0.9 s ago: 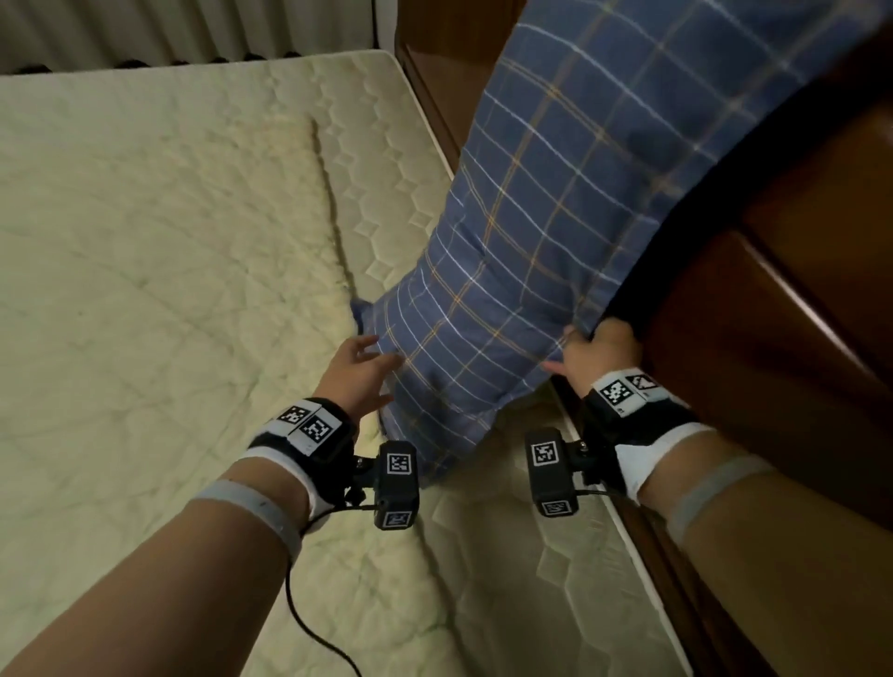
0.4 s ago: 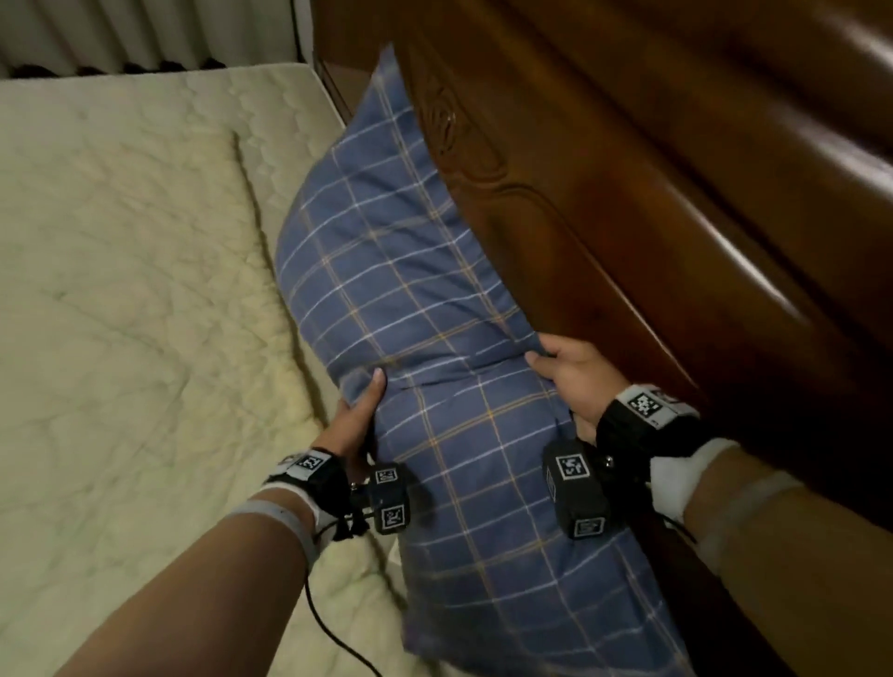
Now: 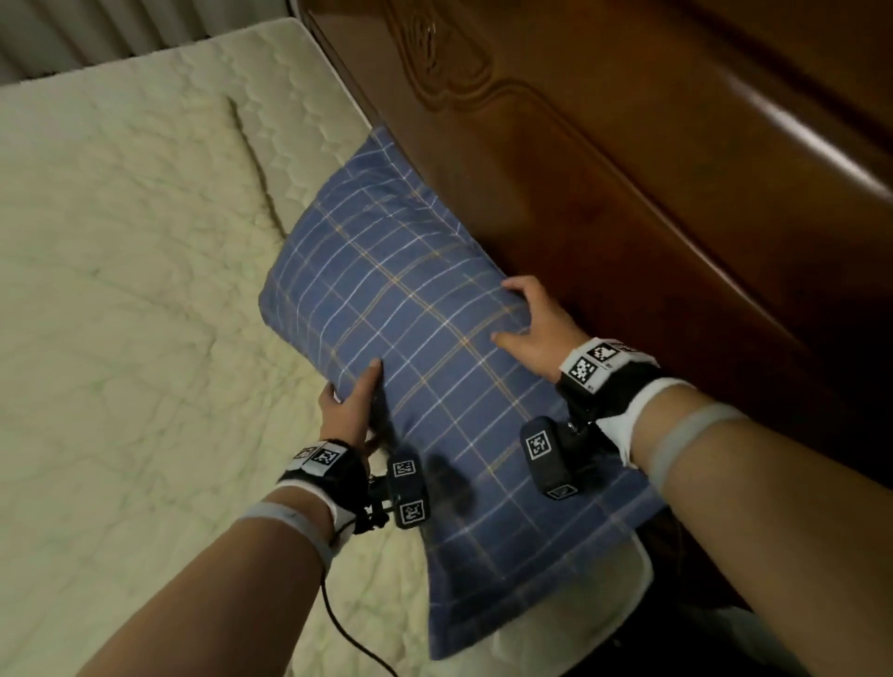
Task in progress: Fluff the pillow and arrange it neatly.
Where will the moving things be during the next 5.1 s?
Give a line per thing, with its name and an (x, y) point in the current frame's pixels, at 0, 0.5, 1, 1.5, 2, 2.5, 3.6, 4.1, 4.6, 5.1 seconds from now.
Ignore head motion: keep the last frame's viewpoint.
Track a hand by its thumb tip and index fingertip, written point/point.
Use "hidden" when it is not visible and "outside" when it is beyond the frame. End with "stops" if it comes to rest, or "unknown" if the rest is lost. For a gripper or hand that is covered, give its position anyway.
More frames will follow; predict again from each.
blue plaid pillow: (444, 370) (439, 359) (434, 371) (433, 364) (431, 364) (430, 350) (446, 378) (441, 364) (435, 349) (447, 362)
left hand: (381, 362)/(336, 382) (444, 402)/(422, 383) (449, 386)/(429, 350) (381, 292)/(366, 261) (379, 282)/(372, 261) (375, 283)/(368, 263) (415, 309)/(400, 275) (488, 429)/(458, 382) (488, 425)/(453, 376) (465, 494)/(444, 447)
right hand: (494, 337)/(504, 290) (501, 413)/(529, 367) (469, 400)/(473, 366) (442, 300)/(448, 260) (408, 287)/(410, 265) (386, 221)/(383, 192) (471, 376)/(468, 342) (508, 376)/(513, 335) (521, 473)/(525, 428) (517, 475)/(530, 418)

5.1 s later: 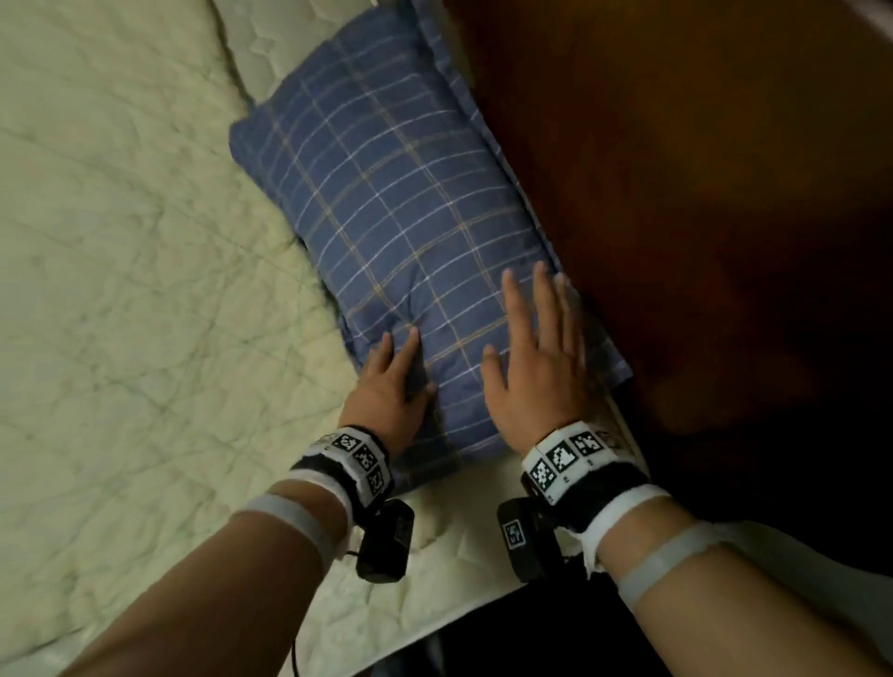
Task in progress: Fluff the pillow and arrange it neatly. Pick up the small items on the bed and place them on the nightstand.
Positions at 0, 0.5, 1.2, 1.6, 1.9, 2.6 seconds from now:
small white rabbit figurine: hidden hidden (178, 658) (178, 658) (179, 638) outside
left hand: (434, 380)/(412, 327) (375, 386)/(373, 348) outside outside outside/(78, 674) outside
right hand: (491, 352)/(510, 281) (436, 379)/(440, 322) outside/(111, 666) outside/(184, 672) (145, 668)/(203, 631) outside

